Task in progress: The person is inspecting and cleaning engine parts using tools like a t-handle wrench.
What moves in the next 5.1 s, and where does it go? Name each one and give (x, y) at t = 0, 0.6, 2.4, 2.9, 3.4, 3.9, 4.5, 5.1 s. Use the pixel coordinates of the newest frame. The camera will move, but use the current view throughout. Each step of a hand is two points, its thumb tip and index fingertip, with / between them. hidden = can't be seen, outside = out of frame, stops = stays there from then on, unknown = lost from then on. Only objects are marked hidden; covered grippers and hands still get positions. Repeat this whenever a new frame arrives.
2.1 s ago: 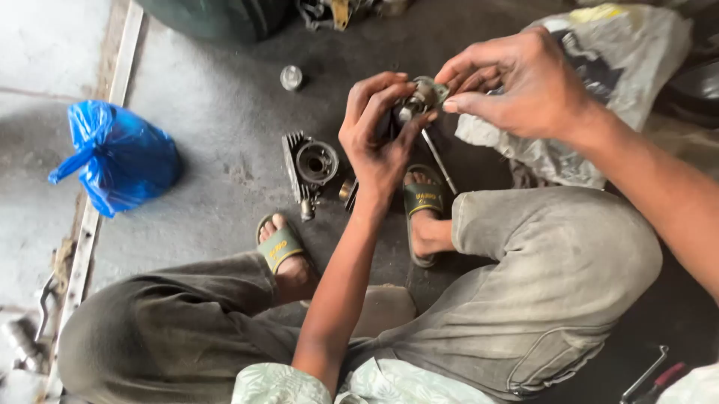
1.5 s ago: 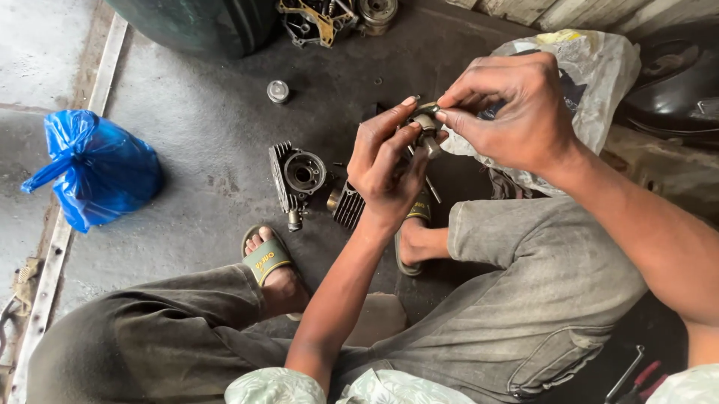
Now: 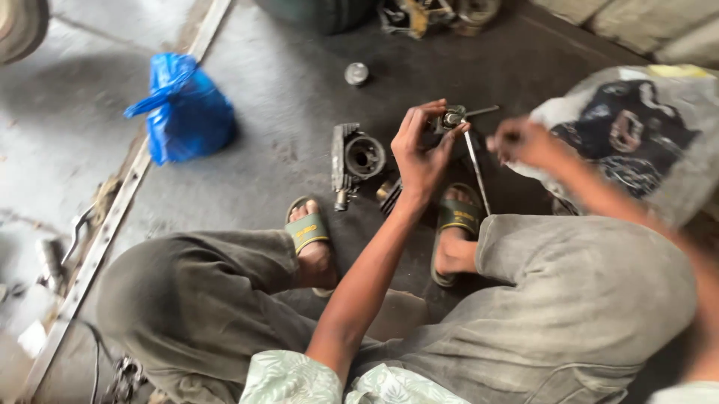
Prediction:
small metal flanged chain tensioner: (452, 120) (405, 130) (334, 125) (453, 90) (484, 92) (482, 91) (492, 91) (495, 98)
metal T-handle wrench: (474, 160) (472, 139) hidden hidden hidden hidden hidden hidden
left hand: (463, 124)/(442, 111) (417, 129)/(402, 124) (341, 117)/(324, 116) (460, 96)/(448, 77) (478, 114)/(474, 77) (475, 114)/(484, 71) (484, 114)/(490, 73) (490, 117)/(491, 75)
right hand: (489, 143)/(496, 150) (476, 176)/(486, 185) outside/(324, 9) (500, 91)/(494, 59) (508, 106)/(506, 93) (501, 110)/(502, 102) (520, 103)/(524, 101) (543, 99)/(540, 92)

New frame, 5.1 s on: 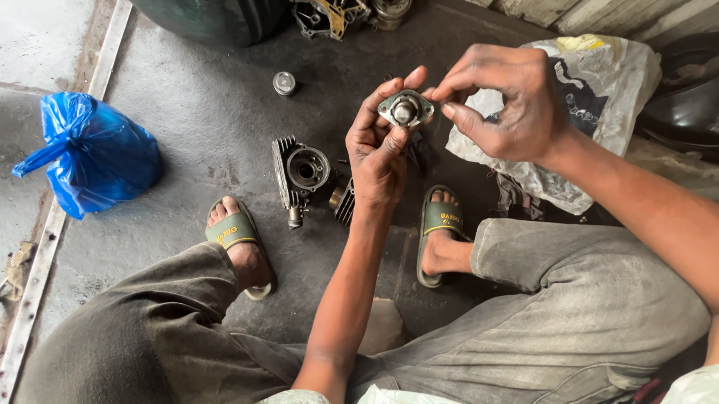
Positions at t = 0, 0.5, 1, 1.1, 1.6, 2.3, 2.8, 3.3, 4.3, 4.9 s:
small metal flanged chain tensioner: (406, 109) (419, 115) (421, 119) (418, 118) (424, 113) (426, 126) (425, 128) (420, 133) (419, 128) (410, 137)
left hand: (405, 129)/(398, 86) (422, 136)/(410, 90) (423, 136)/(413, 101) (420, 135)/(409, 92) (426, 130)/(414, 87) (420, 127)/(416, 86) (418, 127)/(415, 87) (410, 120)/(415, 89) (401, 122)/(409, 109) (406, 128)/(401, 122)
right hand: (451, 105)/(447, 98) (444, 105)/(442, 97) (445, 103)/(449, 94) (441, 103)/(445, 93) (464, 71)/(455, 79) (446, 115)/(437, 102) (449, 112)/(439, 104) (442, 122)/(435, 113) (435, 114)/(430, 106) (431, 131)/(431, 118)

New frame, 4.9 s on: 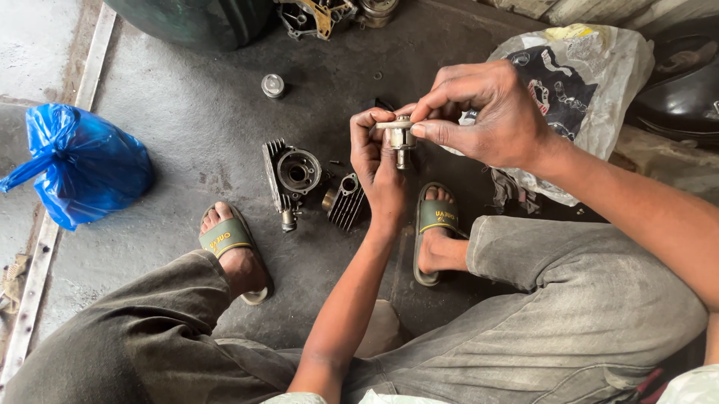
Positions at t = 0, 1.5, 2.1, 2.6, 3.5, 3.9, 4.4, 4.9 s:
small metal flanged chain tensioner: (400, 136) (417, 120) (424, 114) (421, 108) (424, 120) (431, 120) (435, 123) (434, 125)
left hand: (395, 127)/(390, 121) (403, 126)/(395, 106) (400, 124)/(403, 115) (400, 123)/(400, 109) (420, 137)/(416, 126) (427, 139)/(420, 134) (424, 146)/(423, 138) (420, 142)/(420, 136)
right hand: (419, 129)/(419, 117) (432, 104)/(426, 97) (435, 95)/(429, 92) (433, 88)/(431, 83) (433, 98)/(426, 93) (440, 98)/(434, 94) (444, 101)/(438, 97) (441, 107)/(438, 107)

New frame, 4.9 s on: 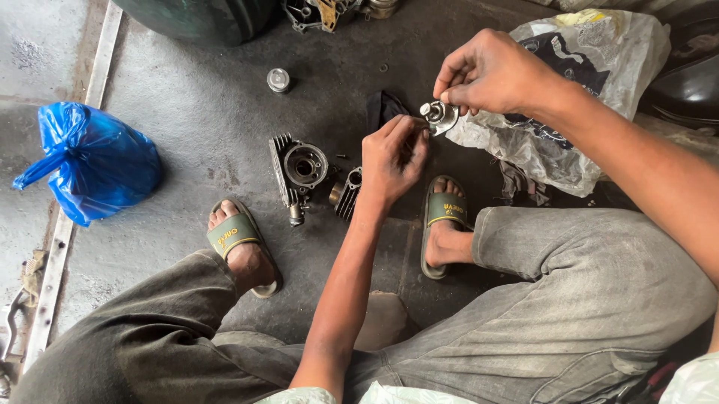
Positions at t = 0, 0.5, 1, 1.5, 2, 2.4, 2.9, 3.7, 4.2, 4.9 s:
small metal flanged chain tensioner: (438, 116) (440, 119) (427, 128) (404, 117) (409, 118) (411, 117) (412, 117) (411, 105) stops
left hand: (423, 133)/(423, 127) (399, 117)/(394, 139) (394, 108)/(440, 93) (374, 109)/(402, 91) (380, 113)/(406, 93) (389, 112)/(412, 97) (395, 112)/(419, 103) (404, 118)/(410, 87) (407, 122)/(404, 91) (406, 121)/(403, 91)
right hand: (445, 96)/(442, 97) (441, 102)/(435, 101) (423, 110)/(418, 104) (421, 131)/(402, 107) (417, 131)/(406, 104) (419, 133)/(412, 103) (421, 120)/(412, 101) (424, 112)/(408, 92) stops

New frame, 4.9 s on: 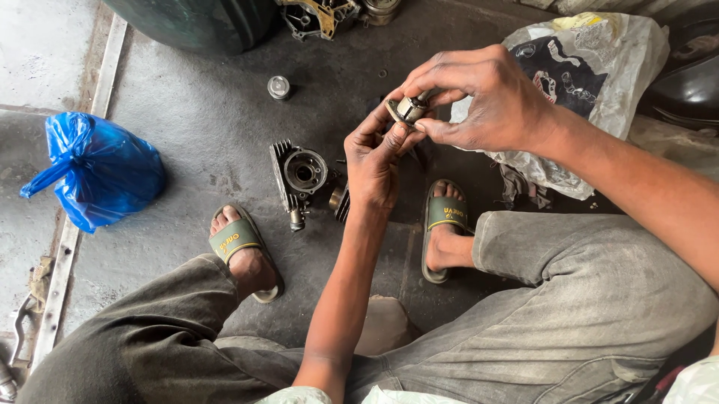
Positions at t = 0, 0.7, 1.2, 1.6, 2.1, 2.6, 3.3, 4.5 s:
small metal flanged chain tensioner: (410, 109) (410, 109) (409, 111) (412, 111) (412, 116) (418, 121) (428, 117) (427, 118)
left hand: (405, 125)/(402, 95) (405, 125)/(402, 93) (405, 126)/(403, 95) (407, 125)/(404, 91) (408, 129)/(401, 89) (421, 136)/(410, 97) (425, 133)/(419, 93) (431, 136)/(422, 96)
right hand: (422, 116)/(404, 93) (423, 120)/(402, 94) (417, 129)/(398, 96) (440, 94)/(415, 96) (418, 131)/(407, 107) (423, 133)/(424, 124) (431, 92)/(435, 93) (434, 108)/(440, 103)

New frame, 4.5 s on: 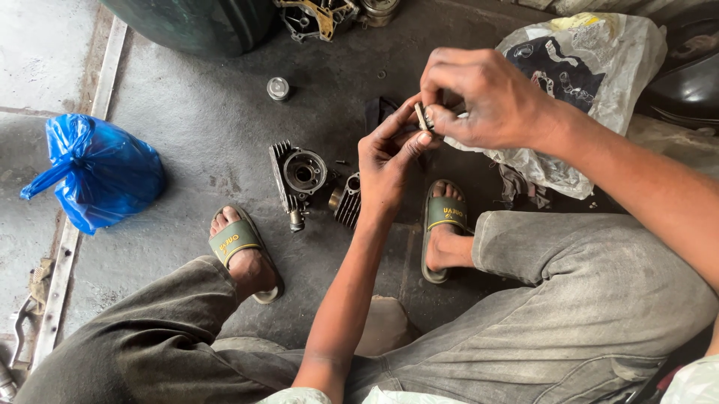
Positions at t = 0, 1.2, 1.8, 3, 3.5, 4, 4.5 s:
small metal flanged chain tensioner: (428, 119) (428, 116) (427, 114) (418, 114) (409, 121) (397, 116) (404, 129)
left hand: (432, 136)/(423, 97) (426, 135)/(416, 93) (426, 134)/(411, 94) (410, 128)/(402, 92) (404, 133)/(411, 101) (374, 118)/(388, 83) (368, 116)/(398, 110)
right hand: (435, 109)/(440, 104) (436, 103)/(425, 88) (428, 119)/(421, 92) (432, 100)/(419, 100) (437, 105)/(416, 92) (430, 122)/(427, 116) (421, 148)/(393, 97)

